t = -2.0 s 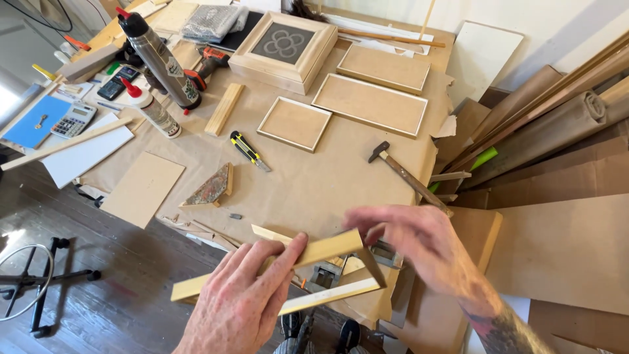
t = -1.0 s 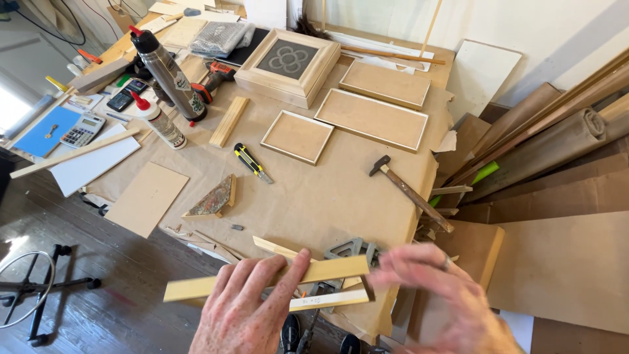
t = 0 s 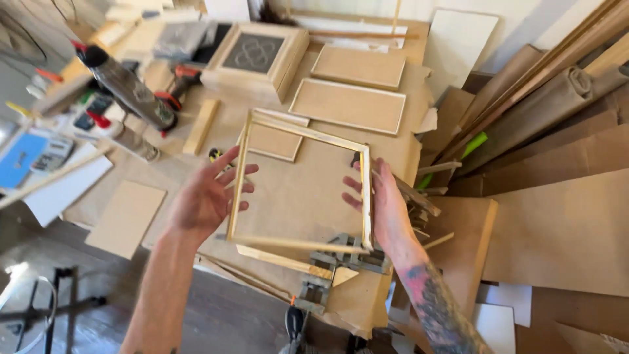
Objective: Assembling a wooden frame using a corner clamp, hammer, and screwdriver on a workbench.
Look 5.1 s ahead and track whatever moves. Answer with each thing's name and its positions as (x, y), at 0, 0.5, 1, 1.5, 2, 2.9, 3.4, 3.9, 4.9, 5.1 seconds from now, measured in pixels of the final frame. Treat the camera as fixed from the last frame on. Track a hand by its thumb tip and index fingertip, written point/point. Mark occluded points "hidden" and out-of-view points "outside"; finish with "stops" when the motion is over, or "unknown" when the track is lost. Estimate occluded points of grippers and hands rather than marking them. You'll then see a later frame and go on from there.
open wooden frame: (303, 183) (299, 202) (296, 194) stops
yellow and black utility knife: (222, 162) (222, 162) (222, 162) (222, 162) (226, 169) (336, 306) (332, 313) (338, 315) (350, 318) (302, 302)
left hand: (218, 164)/(240, 150) (271, 206)/(258, 203) (277, 205)/(261, 196) (218, 193)/(213, 177) (224, 173)/(230, 158) (310, 288)/(319, 272) (312, 289)/(320, 272) (311, 288)/(319, 271) (290, 304)/(295, 288) (239, 290)/(237, 292)
right hand: (384, 162)/(374, 157) (339, 161)/(348, 166) (319, 159)/(341, 153) (202, 295)/(199, 275) (288, 344)/(293, 329) (334, 284)/(336, 275) (323, 298)/(324, 284) (328, 303)/(329, 285) (326, 311)/(334, 301) (280, 303)/(286, 289)

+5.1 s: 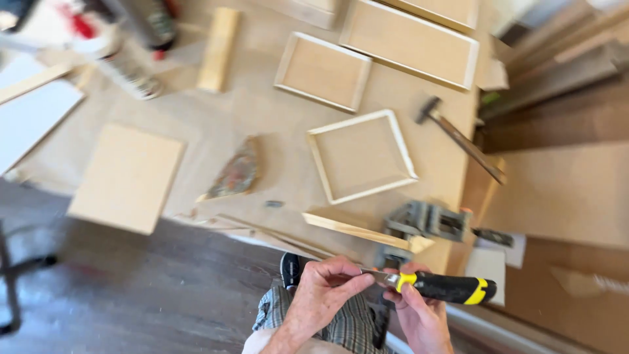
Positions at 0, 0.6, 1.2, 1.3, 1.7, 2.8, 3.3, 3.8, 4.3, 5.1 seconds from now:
open wooden frame: (361, 156) (361, 156) (361, 156) (361, 156) (361, 156) (395, 171) (389, 184) stops
yellow and black utility knife: (435, 286) (252, 175) (211, 144) stops
paint-stained triangular block: (236, 172) (236, 172) (236, 172) (236, 172) (236, 172) (236, 172) (236, 172) (236, 172) (262, 148) (423, 201)
left hand: (370, 280)/(366, 281) (144, 333)/outside outside/(121, 307) (113, 340)/(146, 287) (177, 255)/(223, 216) (345, 170)/(344, 148) (342, 182)/(342, 163) (335, 188)/(327, 168) (276, 174)/(248, 137) (417, 205)/(419, 183)
right hand: (406, 287)/(405, 270) (239, 194)/(232, 190) (202, 162)/(175, 152) (163, 240)/(144, 217) (215, 271)/(208, 234) (439, 185)/(445, 178) (435, 196)/(440, 189) (436, 197)/(438, 193) (450, 207)/(452, 198) (451, 187)/(442, 176)

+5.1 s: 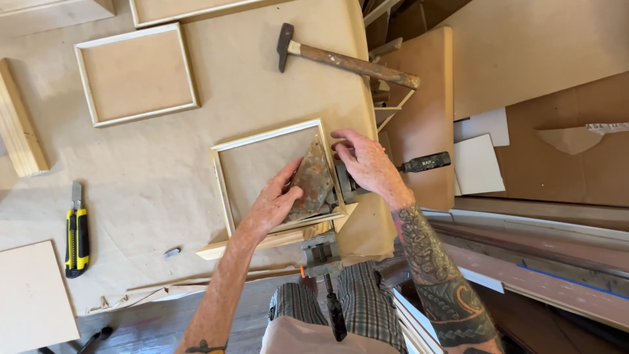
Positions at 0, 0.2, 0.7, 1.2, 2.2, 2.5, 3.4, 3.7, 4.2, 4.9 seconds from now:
paint-stained triangular block: (313, 183) (315, 185) (317, 187) (318, 186) (297, 212) (295, 215) (297, 214) (305, 191) stops
mitred wooden strip: (267, 240) (267, 240) (267, 240) (267, 240) (273, 240) (273, 239) (280, 241) (288, 235) (294, 235) (299, 232)
left hand: (304, 195)/(304, 159) (307, 200)/(311, 166) (308, 202)/(310, 170) (310, 199)/(311, 168) (257, 259)/(264, 229) (256, 246)/(263, 234) (268, 253)/(280, 246) (284, 249)/(294, 239) (282, 234)/(287, 195) (284, 225)/(284, 228)
right hand: (339, 148)/(329, 136) (338, 147)/(327, 135) (329, 149)/(329, 130) (331, 146)/(328, 131) (326, 218)/(293, 203) (327, 215)/(294, 203) (321, 215)/(296, 205) (330, 215)/(322, 203) (336, 311)/(353, 287) (336, 322)/(346, 306)

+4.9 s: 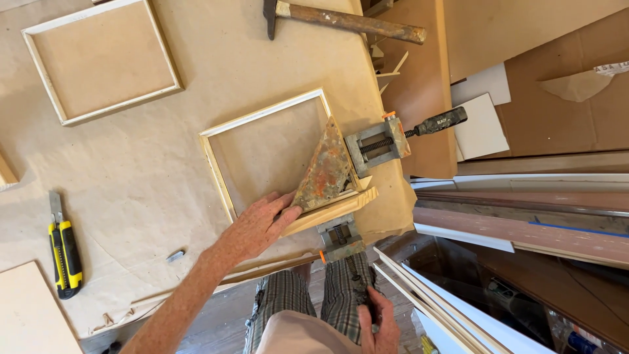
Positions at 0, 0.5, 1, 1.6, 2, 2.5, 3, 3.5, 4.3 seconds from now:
black clamp screw handle: (366, 305) (363, 305) (358, 305) (358, 304) (355, 306) (354, 295) (354, 286) (357, 288) (363, 299)
left hand: (297, 210)/(296, 214) (296, 211)/(295, 210) (296, 212)/(293, 208) (295, 211)/(292, 209) (295, 211)/(294, 205) (354, 232)/(341, 174) (342, 216)/(342, 175) (343, 214)/(343, 173) (354, 206)/(358, 176)
right hand: (362, 305)/(370, 288) (349, 311)/(369, 291) (347, 309)/(365, 289) (349, 307)/(363, 293) (365, 301)/(340, 304) (343, 290)/(354, 272) (341, 281)/(348, 299) (334, 294)/(340, 303) (332, 89)/(321, 89)

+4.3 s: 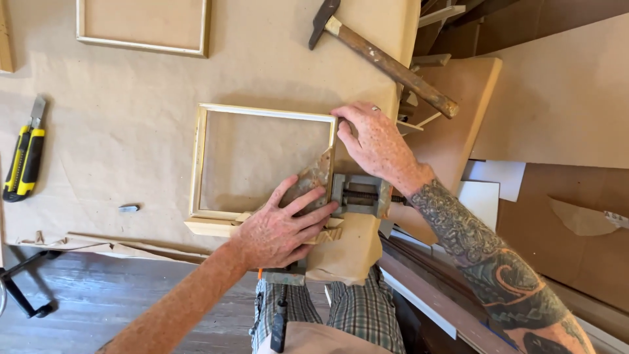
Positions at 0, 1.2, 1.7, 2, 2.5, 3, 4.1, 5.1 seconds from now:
right hand: (341, 124)/(332, 118) (441, 189)/(426, 202) (439, 190)/(452, 214) (437, 212)/(441, 187) (430, 208)/(435, 181) (427, 206)/(425, 184) (411, 196)/(421, 191) (412, 212)/(433, 212)

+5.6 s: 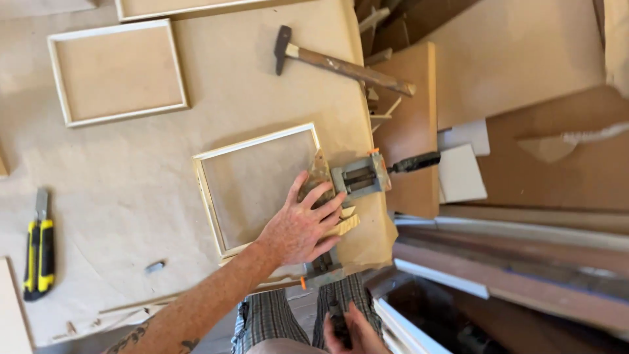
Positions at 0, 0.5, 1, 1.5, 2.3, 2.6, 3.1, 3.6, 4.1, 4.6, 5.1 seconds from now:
mitred wooden strip: (339, 226) (339, 226) (339, 226) (339, 226) (284, 249) (276, 250) (274, 251) (274, 252) (275, 252) (315, 239) (264, 259)
left hand: (340, 240)/(336, 214) (337, 241)/(337, 214) (340, 238)/(339, 208) (325, 239)/(343, 211) (262, 243)/(277, 238) (261, 243)/(278, 234) (257, 243)/(274, 239) (258, 242)/(274, 239) (256, 243)/(271, 236) (314, 249)/(340, 228) (322, 251)/(347, 218)
right hand: (352, 300)/(333, 305) (324, 307)/(324, 325) (326, 337)/(329, 327) (320, 273)/(356, 243) (326, 257)/(337, 237) (328, 257)/(331, 239) (331, 258)/(332, 240) (331, 259)/(332, 240) (330, 260)/(331, 241) (328, 259)/(331, 236) (329, 261)/(334, 237)

